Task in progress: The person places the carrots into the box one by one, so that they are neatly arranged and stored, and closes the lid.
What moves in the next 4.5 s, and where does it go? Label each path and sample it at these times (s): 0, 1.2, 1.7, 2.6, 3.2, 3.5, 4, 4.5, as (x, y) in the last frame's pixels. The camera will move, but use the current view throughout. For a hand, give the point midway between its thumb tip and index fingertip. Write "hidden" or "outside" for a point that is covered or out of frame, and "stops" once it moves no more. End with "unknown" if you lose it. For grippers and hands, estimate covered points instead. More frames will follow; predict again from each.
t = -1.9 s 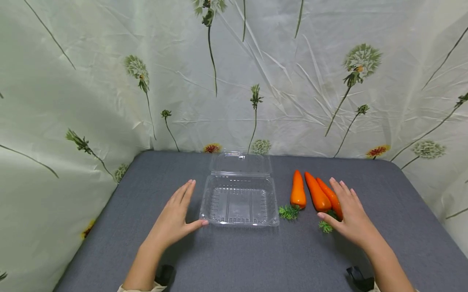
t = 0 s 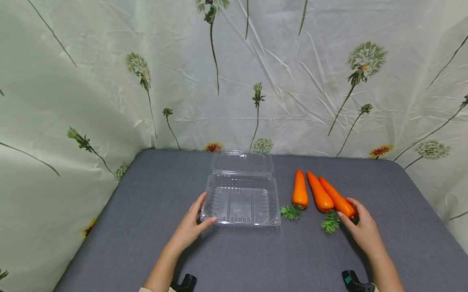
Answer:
orange carrot with green leaves: (339, 200) (349, 195) (342, 190) (317, 181) (296, 178) (281, 181) (260, 185) (249, 185)
right hand: (343, 207) (359, 204) (353, 198) (333, 188) (312, 184) (297, 186) (275, 188) (262, 186)

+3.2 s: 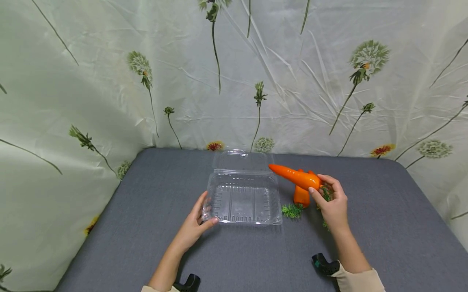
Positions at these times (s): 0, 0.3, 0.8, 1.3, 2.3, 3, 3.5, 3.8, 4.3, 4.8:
orange carrot with green leaves: (298, 177) (283, 180) (262, 184) (250, 184) (240, 185) (241, 187) (242, 187) stops
right hand: (314, 184) (299, 185) (277, 187) (263, 185) (250, 183) (252, 185) (252, 187) (252, 186) (252, 181) (259, 176)

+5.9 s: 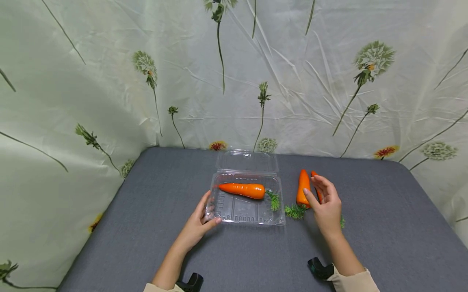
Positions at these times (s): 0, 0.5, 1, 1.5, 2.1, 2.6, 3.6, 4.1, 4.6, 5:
orange carrot with green leaves: (320, 192) (320, 192) (320, 192) (320, 192) (322, 193) (327, 189) (311, 177) (291, 175) (271, 175) (260, 179)
right hand: (310, 184) (325, 189) (335, 193) (336, 197) (329, 201) (334, 196) (322, 187) (305, 180) (286, 180) (274, 181)

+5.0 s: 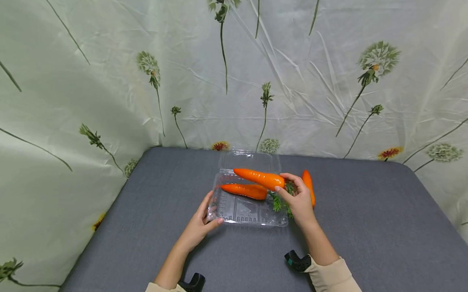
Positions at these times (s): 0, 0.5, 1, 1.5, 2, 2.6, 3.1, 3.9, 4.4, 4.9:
orange carrot with green leaves: (263, 179) (250, 183) (246, 190) (245, 194) (245, 197) (245, 199) stops
right hand: (276, 182) (263, 184) (258, 189) (256, 192) (256, 196) (255, 198) (258, 190) (289, 183) (302, 187) (310, 194)

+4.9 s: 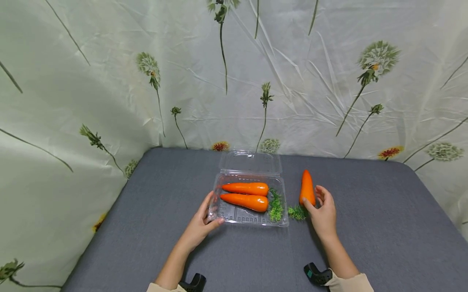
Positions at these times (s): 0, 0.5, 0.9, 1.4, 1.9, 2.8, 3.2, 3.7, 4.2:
orange carrot with green leaves: (307, 190) (306, 189) (307, 188) (309, 182) (307, 173) (280, 165) (270, 172) (262, 184) (254, 197)
right hand: (310, 194) (309, 197) (310, 195) (313, 191) (311, 184) (283, 177) (274, 188) (271, 199) (267, 205)

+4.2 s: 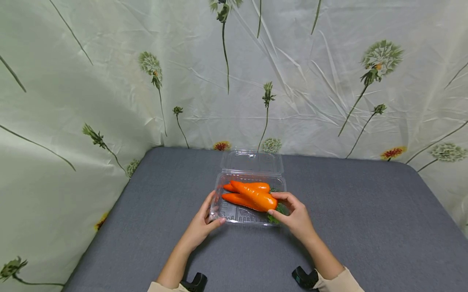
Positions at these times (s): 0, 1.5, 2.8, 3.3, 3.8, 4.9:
orange carrot with green leaves: (256, 197) (247, 212) stops
clear plastic hinged box lid: (252, 161) (252, 161) (252, 161) (253, 160) (254, 148) (254, 155)
left hand: (217, 206) (217, 206) (217, 167) (220, 166) (219, 162) (214, 154)
right hand: (269, 205) (262, 210) (284, 167) (280, 169) (282, 166) (291, 161)

